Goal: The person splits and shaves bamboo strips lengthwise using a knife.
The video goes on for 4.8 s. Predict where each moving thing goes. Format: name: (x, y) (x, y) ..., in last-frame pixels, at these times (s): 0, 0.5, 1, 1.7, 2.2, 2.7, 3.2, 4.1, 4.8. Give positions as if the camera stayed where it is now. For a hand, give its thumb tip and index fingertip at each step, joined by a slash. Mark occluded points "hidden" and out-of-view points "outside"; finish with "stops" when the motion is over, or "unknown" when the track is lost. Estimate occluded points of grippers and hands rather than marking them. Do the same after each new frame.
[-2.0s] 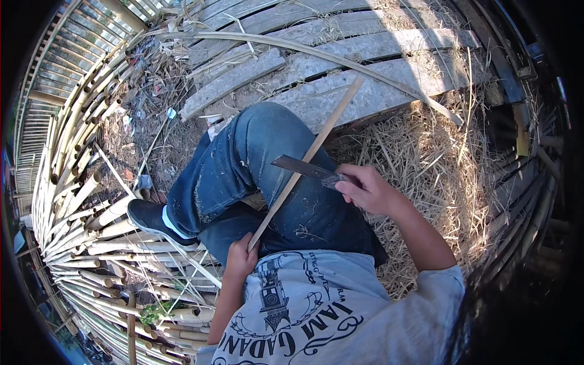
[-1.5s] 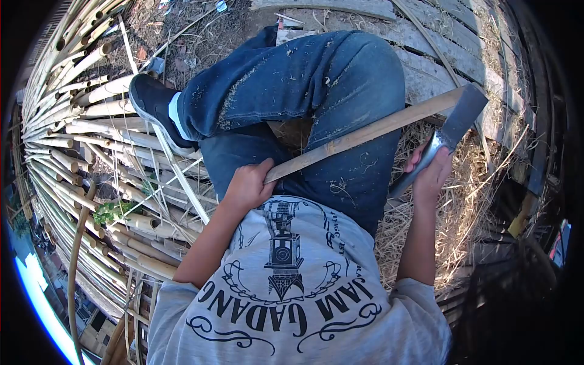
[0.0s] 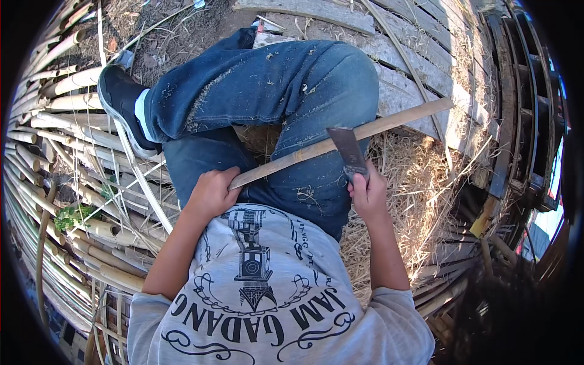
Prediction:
flat bamboo strip: (338, 141) (339, 142) (348, 141) (347, 141) (346, 141) (341, 143) (345, 137) (344, 136) (358, 128)
broad-bladed knife: (352, 162) (374, 153) (370, 153) (331, 172) (361, 157) (437, 128) (414, 133) (366, 175) (369, 160)
left hand: (239, 186)/(236, 179) (240, 186)/(237, 181) (251, 189)/(250, 185) (255, 188)/(252, 182) (264, 196)/(253, 189) (248, 187)/(236, 179) (243, 186)/(238, 178) (255, 187)/(243, 185) (283, 188)/(263, 169)
right hand: (356, 172)/(353, 174) (358, 168)/(357, 174) (355, 173)/(355, 172) (344, 180)/(341, 185) (365, 168)/(352, 175) (433, 141)/(416, 144) (405, 145)/(398, 149) (370, 192)/(373, 195) (375, 177)/(372, 182)

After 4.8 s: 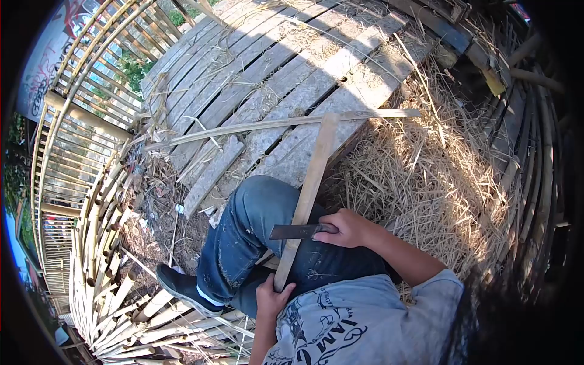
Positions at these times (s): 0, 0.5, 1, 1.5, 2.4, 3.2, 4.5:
flat bamboo strip: (307, 201) (308, 209) (322, 215) (327, 215) (329, 223) (329, 224) (319, 222)
broad-bladed knife: (306, 232) (315, 206) (331, 167) (350, 161) (355, 182) (370, 182) (340, 225)
left hand: (296, 283)/(278, 283) (290, 290)/(288, 298) (286, 296)/(282, 295) (284, 296)/(280, 290) (282, 297)/(274, 290) stops
right hand: (316, 239)/(331, 234) (320, 219)/(333, 221) (338, 183)/(351, 184) (351, 181)/(359, 181) (359, 196)/(369, 200) (367, 194)/(370, 203) (349, 238)/(356, 232)

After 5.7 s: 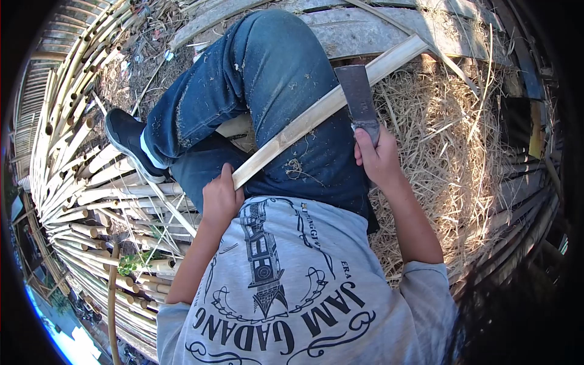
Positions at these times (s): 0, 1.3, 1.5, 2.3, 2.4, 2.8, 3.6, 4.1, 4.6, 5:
flat bamboo strip: (328, 106) (343, 94) (324, 61) (330, 42) (329, 56) (325, 51) (329, 46) (322, 45) (319, 58) (323, 62)
broad-bladed knife: (361, 109) (363, 79) (332, 29) (359, 26) (351, 31) (345, 28) (321, 71) (347, 42) (346, 55) (314, 85)
left hand: (236, 183)/(231, 171) (261, 176)/(235, 172) (261, 149)/(237, 153) (266, 141)/(250, 142) (261, 141)/(243, 142) (261, 144)/(245, 144) (260, 139)/(241, 140) (255, 142)/(244, 137) (247, 154)/(230, 150) (235, 160)/(224, 149)
right hand: (352, 131)/(355, 139) (354, 92)/(356, 99) (338, 47)/(349, 56) (361, 40)/(370, 53) (368, 43)/(385, 49) (345, 50)/(363, 62) (332, 81)/(346, 85) (335, 60)/(346, 68) (340, 76)/(350, 87) (318, 103)/(327, 111)

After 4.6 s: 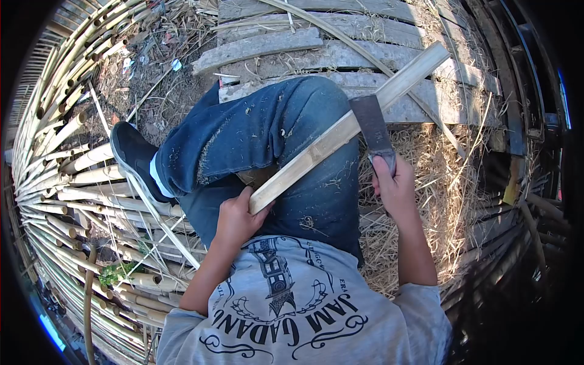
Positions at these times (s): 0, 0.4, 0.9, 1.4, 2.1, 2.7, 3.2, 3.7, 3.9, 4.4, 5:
flat bamboo strip: (347, 127) (349, 131) (349, 130) (349, 128) (349, 130) (334, 147) (335, 146) (337, 145) (336, 143) (328, 147) (327, 146)
broad-bladed knife: (377, 139) (345, 160) (350, 164) (391, 144) (349, 145) (402, 102) (378, 111) (371, 122) (368, 124) (360, 140) (485, 104)
left hand: (270, 204)/(253, 198) (255, 206)/(246, 195) (259, 203)/(250, 194) (271, 207)/(260, 201) (285, 235)/(265, 237) (271, 234)/(264, 233) (267, 232)/(262, 232) (266, 231)/(263, 231) (268, 229)/(267, 227) (264, 232)/(261, 232) (259, 235)/(256, 236)
right hand: (371, 160)/(373, 165) (348, 179)/(351, 183) (353, 179)/(356, 189) (376, 151)/(371, 157) (365, 162)/(373, 148) (405, 130)/(416, 118) (391, 127)/(399, 118) (385, 140)/(394, 127) (379, 133)/(390, 117) (373, 155)/(385, 139) (477, 119)/(481, 115)

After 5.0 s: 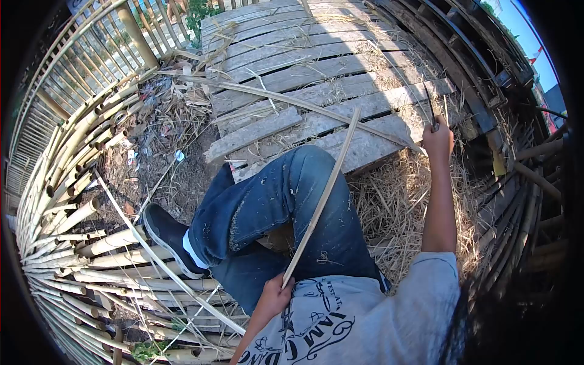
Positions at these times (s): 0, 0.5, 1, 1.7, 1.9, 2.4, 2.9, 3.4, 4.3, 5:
flat bamboo strip: (326, 195) (331, 187) (342, 184) (336, 185) (331, 178) (327, 184) (321, 187) (322, 178) (315, 184) (313, 176)
broad-bladed knife: (432, 111) (357, 166) (379, 169) (343, 187) (339, 177) (428, 103) (384, 105) (348, 148) (345, 170) (401, 200)
left hand: (293, 278)/(290, 281) (296, 272)/(290, 266) (301, 261)/(281, 262) (300, 263)/(296, 278) (304, 262)/(299, 276) (297, 271)/(294, 284) (295, 272)/(293, 285) (304, 266)/(307, 273) (295, 271)/(290, 284) (296, 267)/(288, 281)
right hand: (430, 126)/(433, 122) (366, 155)/(371, 145) (372, 179)/(375, 175) (346, 176)/(353, 167) (343, 157)/(350, 154) (425, 113)/(427, 111) (391, 120)/(394, 112) (354, 154)/(358, 137) (345, 192)/(357, 173) (350, 188)/(358, 195)

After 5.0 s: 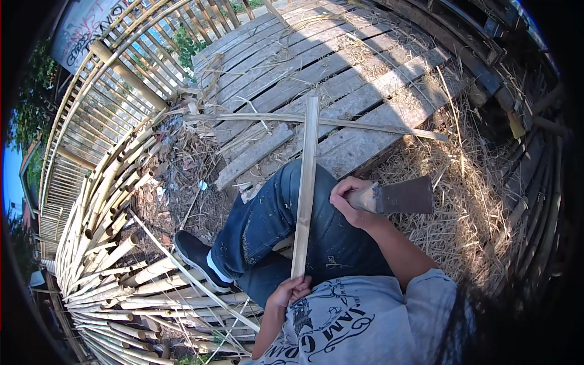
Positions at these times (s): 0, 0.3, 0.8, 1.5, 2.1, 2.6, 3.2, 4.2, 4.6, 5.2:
flat bamboo strip: (307, 187) (308, 185) (312, 192) (304, 187) (323, 189) (324, 192) (325, 193) (321, 188) (322, 189) (313, 185)
broad-bladed knife: (388, 197) (319, 199) (335, 161) (324, 188) (331, 187) (332, 188) (333, 202) (327, 163) (335, 158) (325, 146)
left hand: (300, 274)/(296, 287) (300, 275)/(296, 289) (302, 278)/(298, 290) (299, 279)/(296, 291) (305, 280)/(308, 288) (305, 279)/(309, 286) (310, 279)/(304, 286) stops
right hand: (332, 195)/(340, 200) (349, 197)/(357, 192) (364, 170)/(369, 165) (357, 174)/(359, 167) (361, 171)/(367, 162) (364, 175)/(369, 169) (365, 190)/(369, 184) (342, 176)/(360, 160) (343, 173)/(362, 155) (335, 162)/(357, 145)

